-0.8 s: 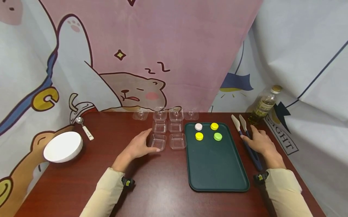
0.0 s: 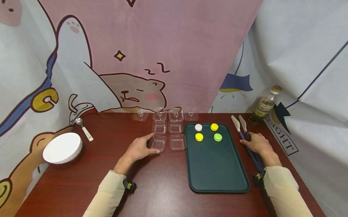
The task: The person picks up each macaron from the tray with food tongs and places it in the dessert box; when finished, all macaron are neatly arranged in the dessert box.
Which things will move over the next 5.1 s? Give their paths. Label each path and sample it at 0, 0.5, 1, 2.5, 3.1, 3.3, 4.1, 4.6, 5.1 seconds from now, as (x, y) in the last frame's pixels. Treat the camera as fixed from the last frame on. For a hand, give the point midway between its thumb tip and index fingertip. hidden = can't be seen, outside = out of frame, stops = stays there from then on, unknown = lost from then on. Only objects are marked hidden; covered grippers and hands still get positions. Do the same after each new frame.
blue and white food tongs: (248, 143) (248, 141) (253, 136) (243, 142) (239, 143) (239, 143) (239, 143) (234, 141) (219, 138)
yellow macaron: (214, 127) (214, 127) (214, 127) (214, 127) (214, 127) (214, 127) (214, 126) (207, 124) (190, 122)
right hand: (250, 137) (252, 136) (254, 134) (242, 139) (241, 142) (241, 142) (240, 141) (234, 140) (218, 138)

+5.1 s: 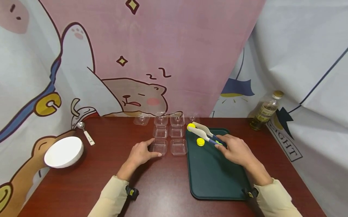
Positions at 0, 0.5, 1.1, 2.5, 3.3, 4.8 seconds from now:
blue and white food tongs: (220, 142) (204, 144) (194, 150) (188, 154) (205, 143) (225, 142)
yellow macaron: (191, 127) (174, 131) (164, 140) (160, 146) stops
left hand: (161, 147) (161, 146) (161, 147) (162, 147) (157, 136) (161, 129)
right hand: (220, 142) (204, 144) (193, 150) (188, 154) (206, 145) (227, 141)

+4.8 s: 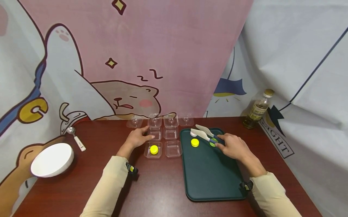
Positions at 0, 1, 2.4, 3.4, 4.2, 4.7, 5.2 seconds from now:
blue and white food tongs: (219, 142) (219, 144) (211, 136) (184, 134) (178, 138) (178, 139) (182, 138)
pink macaron: (194, 133) (194, 133) (184, 123) (158, 125) (155, 133) stops
right hand: (220, 140) (220, 142) (211, 134) (184, 132) (180, 138) (179, 138) (182, 137)

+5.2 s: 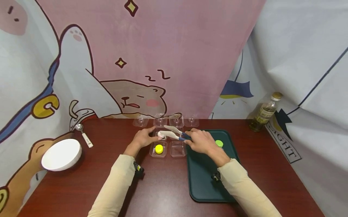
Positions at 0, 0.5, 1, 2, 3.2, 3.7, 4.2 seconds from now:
blue and white food tongs: (187, 138) (195, 136) (218, 135) (230, 154) (230, 151) (226, 142) (218, 135)
yellow macaron: (199, 144) (199, 144) (199, 144) (199, 144) (200, 139) (196, 129) (189, 124)
left hand: (161, 132) (161, 132) (161, 128) (177, 131) stops
right hand: (188, 137) (197, 136) (220, 134) (232, 153) (232, 151) (227, 141) (219, 135)

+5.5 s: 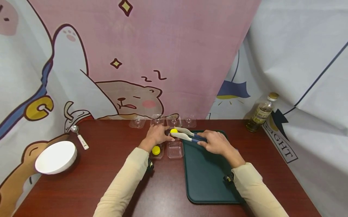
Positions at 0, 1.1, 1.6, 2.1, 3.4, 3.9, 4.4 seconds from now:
blue and white food tongs: (199, 139) (199, 139) (212, 140) (234, 144) (242, 159) stops
left hand: (176, 133) (176, 133) (176, 133) (176, 130) (179, 150) stops
right hand: (201, 139) (202, 139) (214, 140) (237, 144) (246, 159) (246, 159) (243, 158)

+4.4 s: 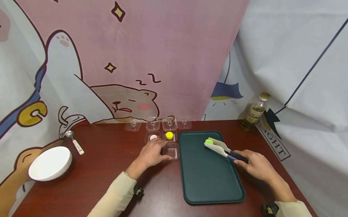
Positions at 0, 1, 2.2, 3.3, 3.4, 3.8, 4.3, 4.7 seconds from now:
blue and white food tongs: (236, 157) (211, 148) (199, 156) (199, 156) (199, 156) (198, 155) (199, 156) (205, 154)
green macaron: (209, 142) (183, 137) (172, 149) (172, 150) (172, 150) (172, 151) stops
right hand: (238, 157) (213, 148) (201, 156) (202, 156) (201, 156) (201, 156) (202, 156) (207, 155)

